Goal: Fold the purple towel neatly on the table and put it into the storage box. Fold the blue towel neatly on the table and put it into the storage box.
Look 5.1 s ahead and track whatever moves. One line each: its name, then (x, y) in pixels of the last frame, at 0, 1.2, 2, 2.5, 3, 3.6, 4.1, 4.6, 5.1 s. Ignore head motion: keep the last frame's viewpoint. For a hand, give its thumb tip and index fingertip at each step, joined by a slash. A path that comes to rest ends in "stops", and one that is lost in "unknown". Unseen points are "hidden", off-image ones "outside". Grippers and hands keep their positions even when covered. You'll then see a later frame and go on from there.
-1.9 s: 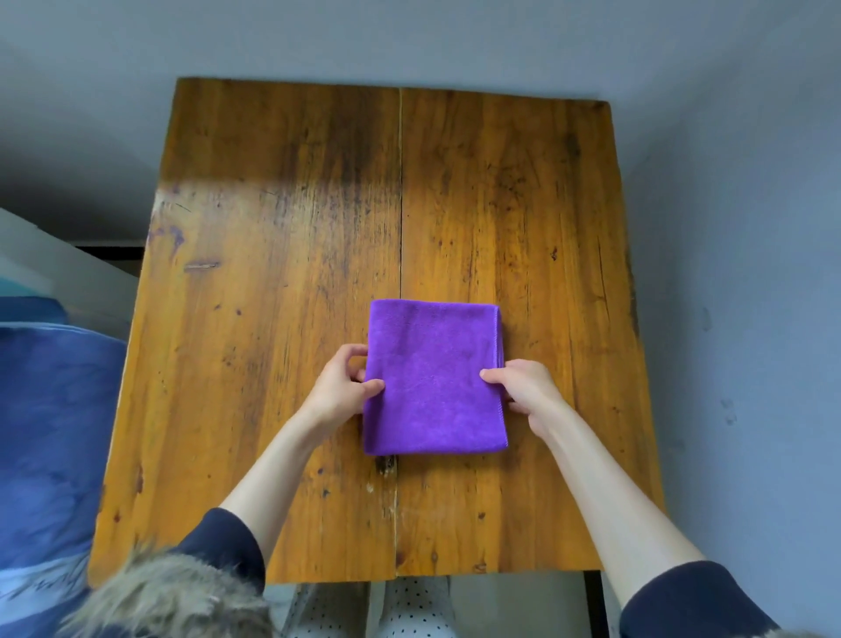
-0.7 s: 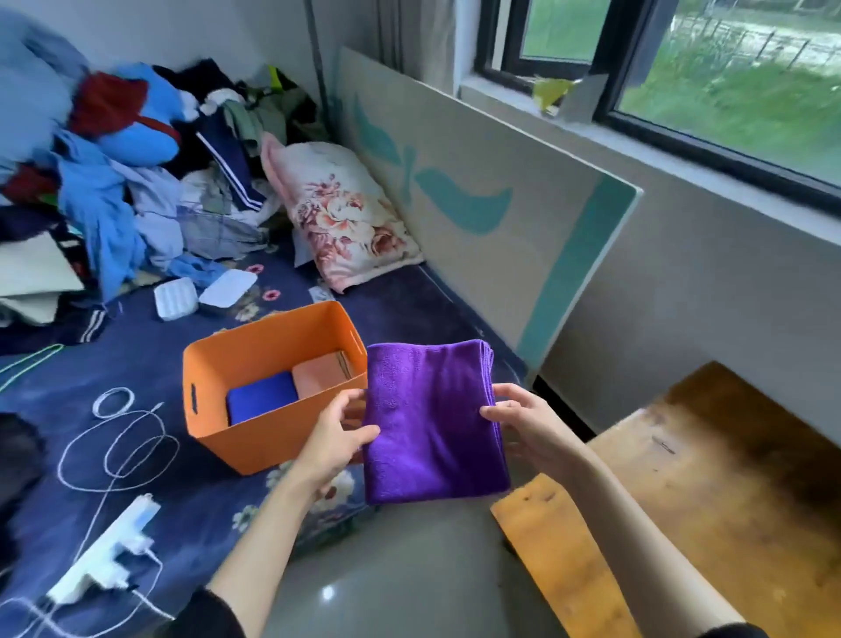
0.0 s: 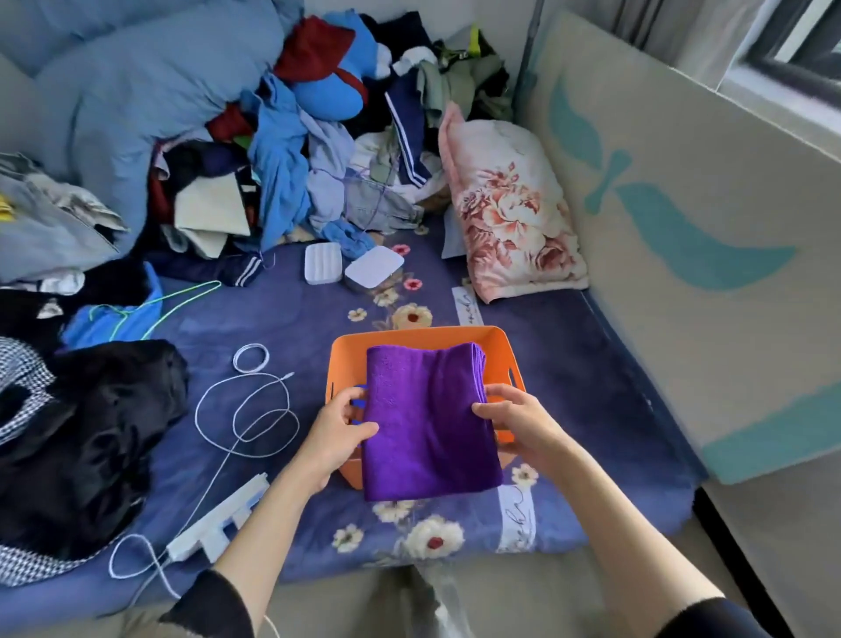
purple towel: (428, 421) (385, 430) (390, 443) (390, 443) (390, 443) hidden hidden hidden hidden
left hand: (375, 429)/(374, 396) (354, 417)/(356, 380) (376, 449)/(373, 389) (389, 379)/(379, 359) (440, 287)/(439, 264) (610, 455)/(655, 422) unknown
right hand: (470, 409)/(471, 394) (417, 403)/(420, 396) (403, 435)/(396, 391) (415, 384)/(418, 357) (504, 287)/(531, 257) (726, 596)/outside unknown

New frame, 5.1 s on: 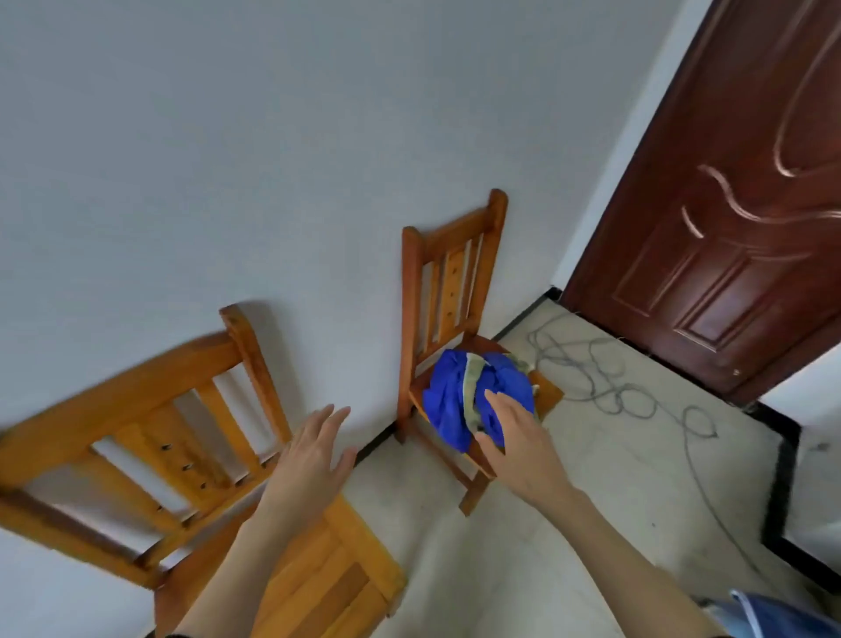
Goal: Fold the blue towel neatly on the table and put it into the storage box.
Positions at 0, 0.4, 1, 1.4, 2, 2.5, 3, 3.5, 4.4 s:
blue towel with white tag: (503, 389) (503, 389) (503, 389) (512, 403) (518, 372) (540, 313) (533, 259) (475, 284) hidden
left hand: (355, 441)/(347, 402) (442, 398)/(438, 375) (493, 415)/(494, 405) (485, 422)/(489, 414) (515, 369)/(517, 367) (548, 263)/(552, 256) (536, 202)/(539, 198) (432, 219)/(436, 218) unknown
right hand: (475, 428)/(486, 386) (528, 392)/(535, 371) (518, 413)/(518, 412) (502, 439)/(505, 439) (534, 366)/(529, 365) (572, 255)/(564, 254) (577, 175)/(568, 179) (511, 189)/(518, 196) unknown

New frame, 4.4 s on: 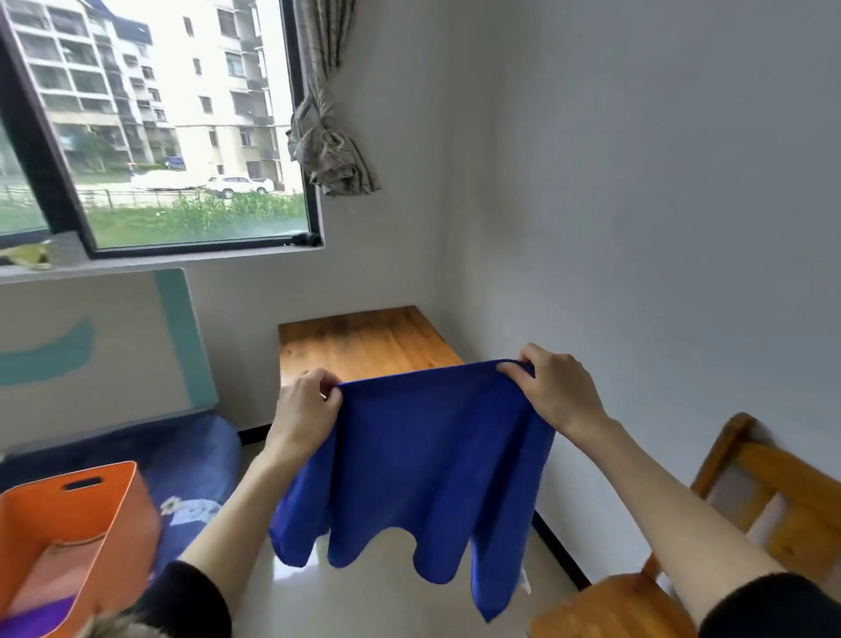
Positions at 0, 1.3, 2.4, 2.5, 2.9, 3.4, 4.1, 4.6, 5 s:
blue towel with white tag: (418, 467) (352, 347) (357, 344) (356, 346) (358, 353) (346, 355) (341, 359) stops
left hand: (328, 387)/(339, 387) (289, 333)/(293, 334) (300, 325)/(303, 327) (301, 329)/(303, 331) (290, 360)/(286, 362) (276, 356)/(275, 357) (281, 352)/(273, 355) (286, 357)/(283, 353) (298, 357)/(290, 350)
right hand: (501, 357)/(525, 374) (405, 301)/(411, 306) (388, 311)/(390, 312) (383, 315)/(385, 316) (350, 345)/(351, 342) (328, 368)/(335, 354) (327, 369)/(334, 355) (325, 368)/(333, 354) (324, 356)/(333, 351)

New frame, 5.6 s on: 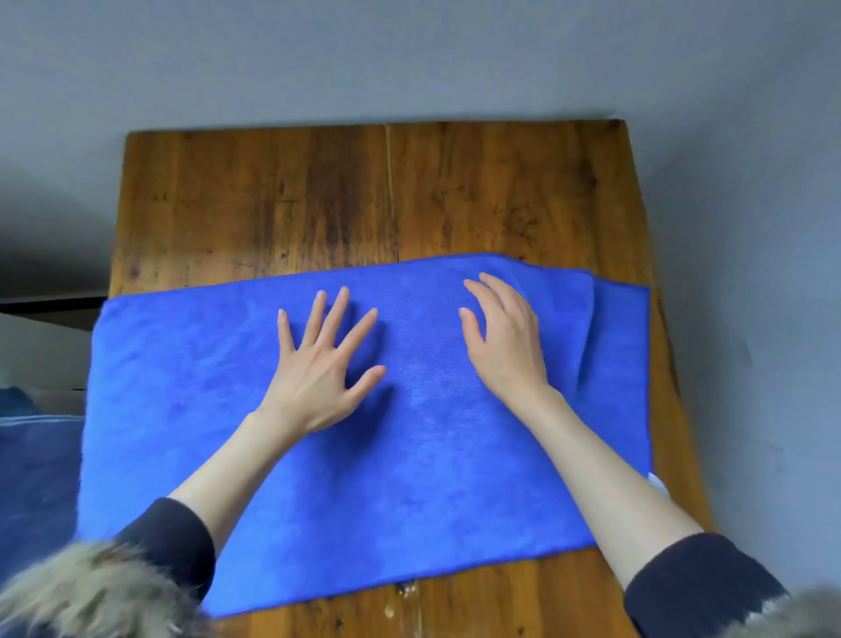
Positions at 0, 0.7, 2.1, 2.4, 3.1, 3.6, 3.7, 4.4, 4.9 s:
blue towel with white tag: (381, 421) (415, 422) (383, 410) (387, 416) (308, 469) (248, 478) (262, 464) (286, 438) (435, 469)
left hand: (380, 366)/(371, 308) (576, 400)/(553, 331) (584, 391)/(579, 433) (573, 423)/(575, 430) (335, 470)/(355, 471) (105, 522)/(117, 494) (115, 527)/(115, 500) (206, 448)/(182, 422) (370, 386)/(369, 350)
right hand: (466, 309)/(469, 280) (676, 333)/(682, 336) (626, 302)/(638, 316) (633, 309)/(635, 314) (417, 249)/(417, 250) (148, 342)/(181, 320) (203, 358)/(234, 323) (351, 383)/(343, 319) (521, 470)/(540, 434)

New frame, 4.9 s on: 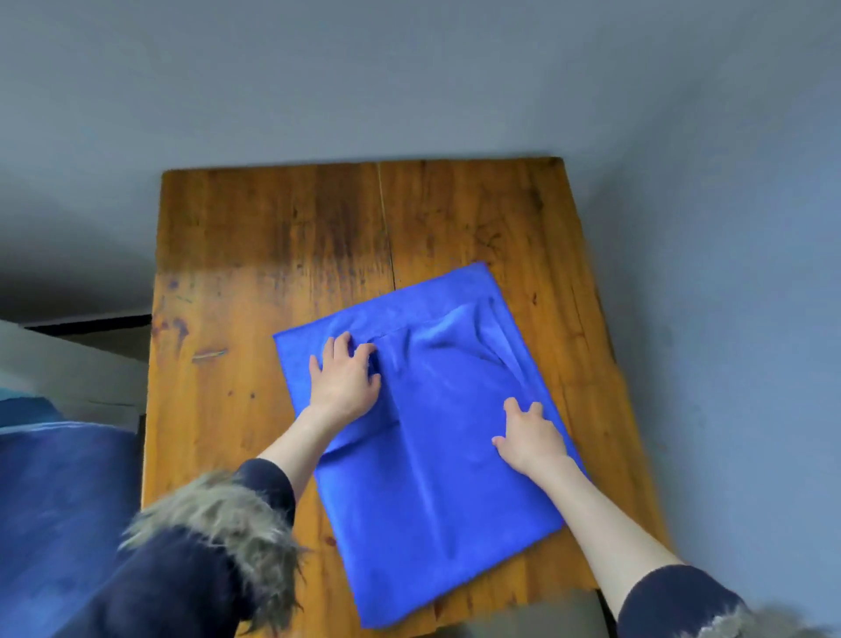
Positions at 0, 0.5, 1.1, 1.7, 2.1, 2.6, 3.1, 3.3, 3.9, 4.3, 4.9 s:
blue towel with white tag: (427, 434) (473, 475) (474, 478) (507, 495) (483, 468) (476, 449) (484, 457) (495, 464) (393, 254) hidden (223, 301)
left hand: (373, 371)/(371, 344) (397, 468)/(407, 428) (410, 458)/(418, 452) (365, 349)/(373, 361) (374, 321)/(374, 329) (372, 329)/(373, 331) (382, 349)/(378, 348) (350, 343)/(346, 345) outside unknown
right hand: (495, 435)/(509, 407) (567, 393)/(578, 402) (552, 385)/(564, 383) (627, 370)/(623, 370) (597, 349)/(592, 346) (566, 344)/(564, 344) (582, 344)/(580, 342) (601, 339)/(595, 337) (766, 118)/(768, 93) outside outside

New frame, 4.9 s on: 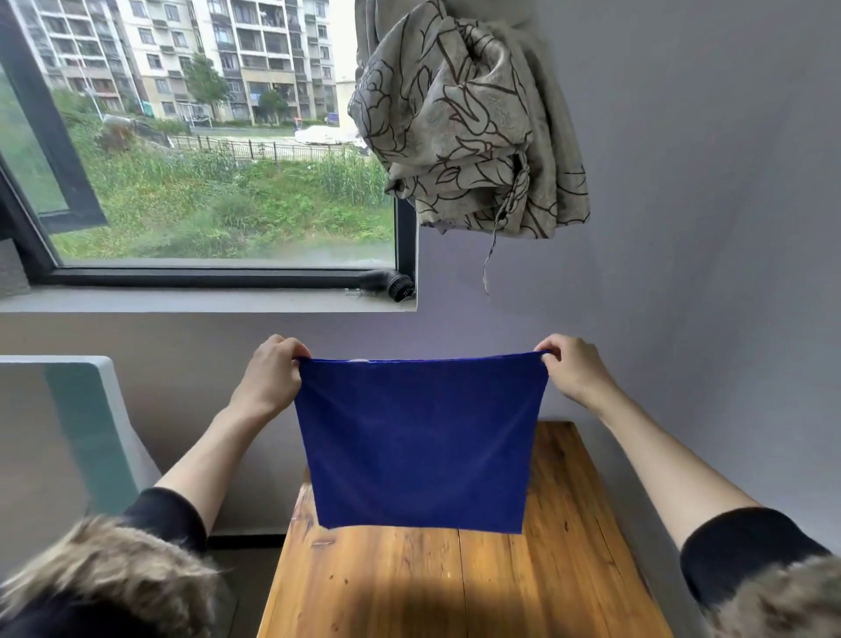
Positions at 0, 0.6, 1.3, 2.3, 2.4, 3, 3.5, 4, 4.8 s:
blue towel with white tag: (420, 442) (426, 556) (437, 626) (433, 606) (434, 601) (434, 601) (434, 601) (436, 602) (467, 589)
left hand: (286, 357)/(306, 358) (301, 605)/(323, 606) (330, 585)/(338, 578) (339, 572)/(336, 556) (365, 583)/(364, 558) (395, 600)/(395, 570) (351, 606)/(333, 603) (354, 600)/(342, 601) (417, 572)/(415, 556)
right hand: (549, 352)/(533, 355) (557, 567)/(546, 564) (547, 584)/(542, 583) (528, 563)/(535, 554) (494, 578)/(499, 554) (493, 607)/(501, 578) outside/(449, 604) outside/(452, 619) (489, 636)/(484, 610)

